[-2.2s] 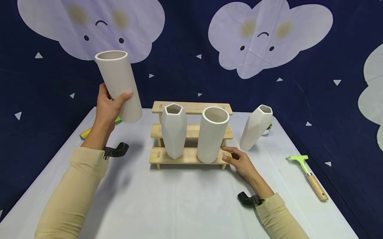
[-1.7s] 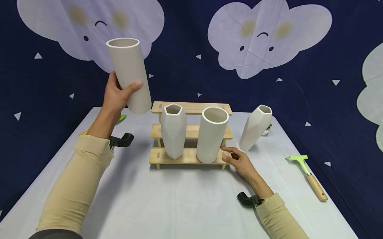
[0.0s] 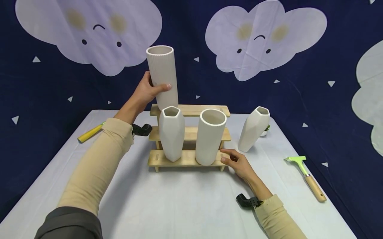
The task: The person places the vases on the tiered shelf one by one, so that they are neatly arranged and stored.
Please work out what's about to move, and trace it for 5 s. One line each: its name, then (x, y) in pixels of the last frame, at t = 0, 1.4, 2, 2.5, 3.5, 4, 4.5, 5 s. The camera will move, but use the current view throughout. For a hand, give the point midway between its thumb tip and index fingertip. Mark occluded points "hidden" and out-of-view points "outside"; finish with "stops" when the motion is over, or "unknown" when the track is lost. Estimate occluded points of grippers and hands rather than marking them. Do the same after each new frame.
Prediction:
white ribbed cylindrical vase: (164, 80) (172, 81) stops
left hand: (165, 79) (173, 81) (169, 85) (156, 90) (140, 112) (142, 130) (148, 148) (155, 154)

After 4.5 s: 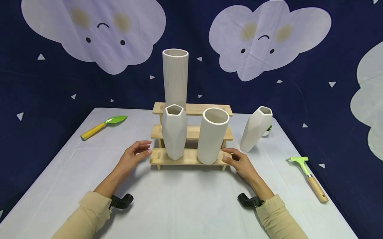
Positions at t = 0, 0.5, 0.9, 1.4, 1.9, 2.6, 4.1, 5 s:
left hand: (151, 147) (157, 153) (160, 153) stops
right hand: (224, 154) (224, 154) (224, 154) (224, 154) (224, 154) (233, 153) (260, 143) (256, 137)

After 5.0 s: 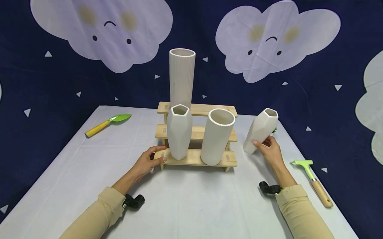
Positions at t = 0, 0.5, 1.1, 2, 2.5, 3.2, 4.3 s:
white faceted vase: (261, 131) (261, 131) (261, 131) (266, 119) (269, 110) (266, 94) (240, 80)
right hand: (260, 139) (258, 137) (258, 136) (261, 127) (264, 118) (260, 104) (235, 90)

